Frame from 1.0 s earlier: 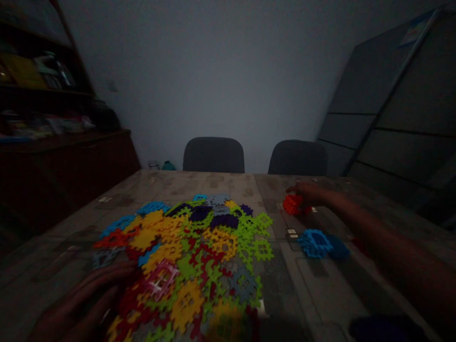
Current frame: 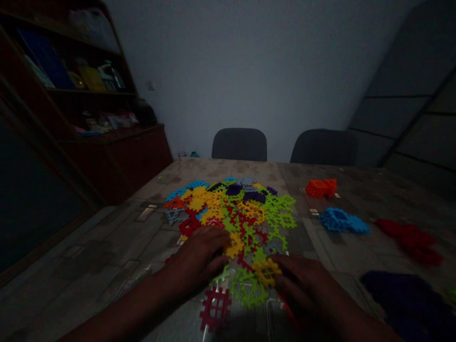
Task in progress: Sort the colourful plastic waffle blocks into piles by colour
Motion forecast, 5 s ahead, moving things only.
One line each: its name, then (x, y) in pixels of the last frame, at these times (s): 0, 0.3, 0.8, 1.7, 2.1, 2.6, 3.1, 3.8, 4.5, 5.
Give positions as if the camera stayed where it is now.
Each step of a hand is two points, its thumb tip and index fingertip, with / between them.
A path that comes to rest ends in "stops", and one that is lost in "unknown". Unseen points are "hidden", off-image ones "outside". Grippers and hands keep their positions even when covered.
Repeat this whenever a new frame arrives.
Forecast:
yellow window waffle block: (268, 272) (282, 313) (273, 324) (276, 317) (276, 318) (278, 326) (273, 332) (288, 322) (289, 326) (288, 328)
yellow window waffle block: (233, 245) (235, 246) (235, 242) (253, 288) (254, 291) (254, 299) (253, 300) (251, 296) (255, 298) (257, 303)
left hand: (227, 254)/(233, 248) (235, 258)/(235, 247) (232, 255)/(238, 256) (227, 250)/(237, 249) (248, 333)/(261, 276) (240, 303)/(259, 289) (240, 297)/(255, 293) (244, 302)/(255, 274) (246, 322)/(260, 283) (250, 330)/(267, 290)
right hand: (275, 276)/(265, 271) (297, 325)/(277, 291) (278, 340)/(270, 308) (288, 340)/(274, 309) outside/(275, 295) outside/(276, 305) (272, 336)/(271, 312) outside/(281, 302) outside/(287, 310) outside/(288, 302)

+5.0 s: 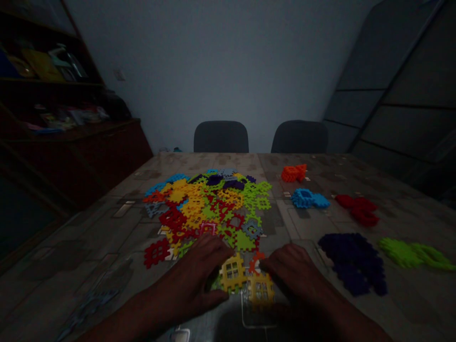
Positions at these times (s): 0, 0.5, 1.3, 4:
yellow window waffle block: (261, 290) (262, 318) (246, 319) hidden
yellow window waffle block: (232, 273) (237, 281) (245, 315) hidden
left hand: (225, 294)/(238, 259) (231, 311)/(242, 268) (200, 261)/(214, 253) (201, 257)/(205, 218)
right hand: (269, 305)/(258, 267) (265, 297)/(263, 281) (245, 312)/(249, 301) unknown

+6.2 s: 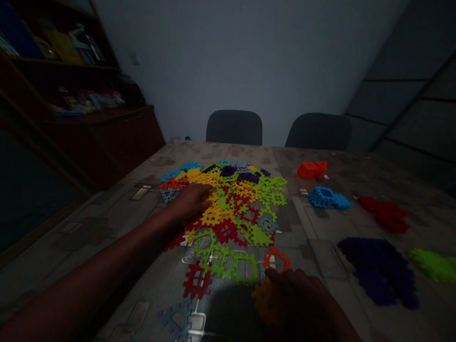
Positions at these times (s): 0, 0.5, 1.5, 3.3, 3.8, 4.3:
yellow lattice waffle block: (212, 198) (292, 273) (267, 297) hidden hidden hidden
left hand: (209, 202)/(214, 191) (234, 248)/(239, 241) (241, 271)/(249, 273) unknown
right hand: (279, 314)/(266, 273) (294, 288)/(283, 255) (272, 314)/(267, 271) unknown

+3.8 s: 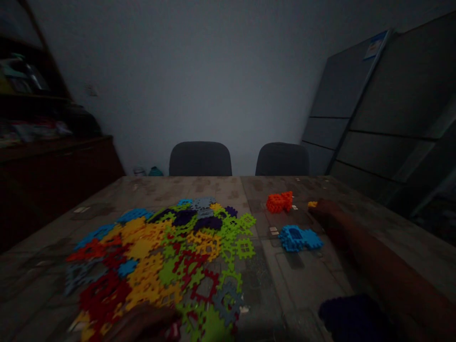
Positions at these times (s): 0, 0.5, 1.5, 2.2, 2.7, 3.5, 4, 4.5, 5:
yellow arched-window waffle block: hidden (146, 310) (150, 314) outside (200, 311) (224, 278) outside outside outside
yellow window waffle block: hidden hidden hidden hidden hidden hidden (129, 310) (137, 301) (127, 325)

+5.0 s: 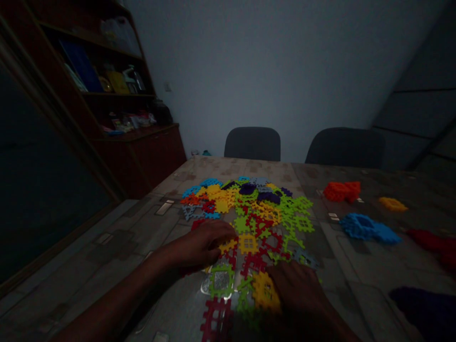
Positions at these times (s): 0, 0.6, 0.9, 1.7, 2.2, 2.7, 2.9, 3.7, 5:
yellow arched-window waffle block: (266, 292) (274, 289) (272, 289) (269, 285) (277, 284) (277, 289) (277, 290) (276, 292) (272, 293)
yellow square waffle block: (265, 294) (273, 292) (272, 292) (268, 287) (275, 287) (275, 291) (276, 293) (275, 295) (271, 295)
yellow window waffle block: (227, 244) (225, 241) (249, 257) (266, 280) (278, 280) (276, 286) (277, 288) (275, 289) (271, 290)
left hand: (216, 251)/(240, 238) (227, 243)/(223, 243) (253, 255)/(251, 245) (237, 244)/(244, 238) (236, 250)/(244, 246) (235, 250)/(244, 246) (234, 250)/(243, 246) (212, 223)/(218, 216) (222, 215)/(222, 213)
right hand: (275, 308)/(266, 275) (278, 298)/(274, 273) (285, 281)/(278, 277) (264, 298)/(265, 264) (282, 296)/(277, 271) (280, 305)/(279, 277) (290, 307)/(281, 280) (282, 312)/(277, 278) (275, 308)/(266, 276)

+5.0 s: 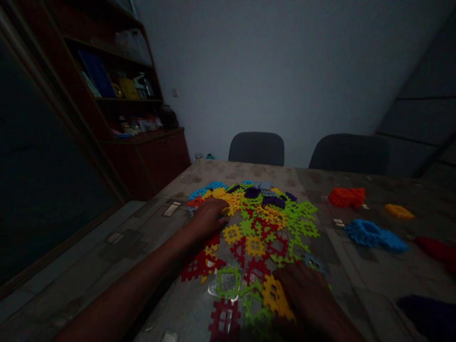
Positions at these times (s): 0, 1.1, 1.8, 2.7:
solid yellow waffle block: (227, 209) (191, 297) (188, 307) (186, 309)
left hand: (227, 218)/(227, 216) (186, 304)/(197, 276) (181, 319)/(193, 283) (176, 317)/(193, 286)
right hand: (280, 313)/(271, 279) (298, 319)/(275, 275) (285, 321)/(268, 270) (286, 322)/(270, 269)

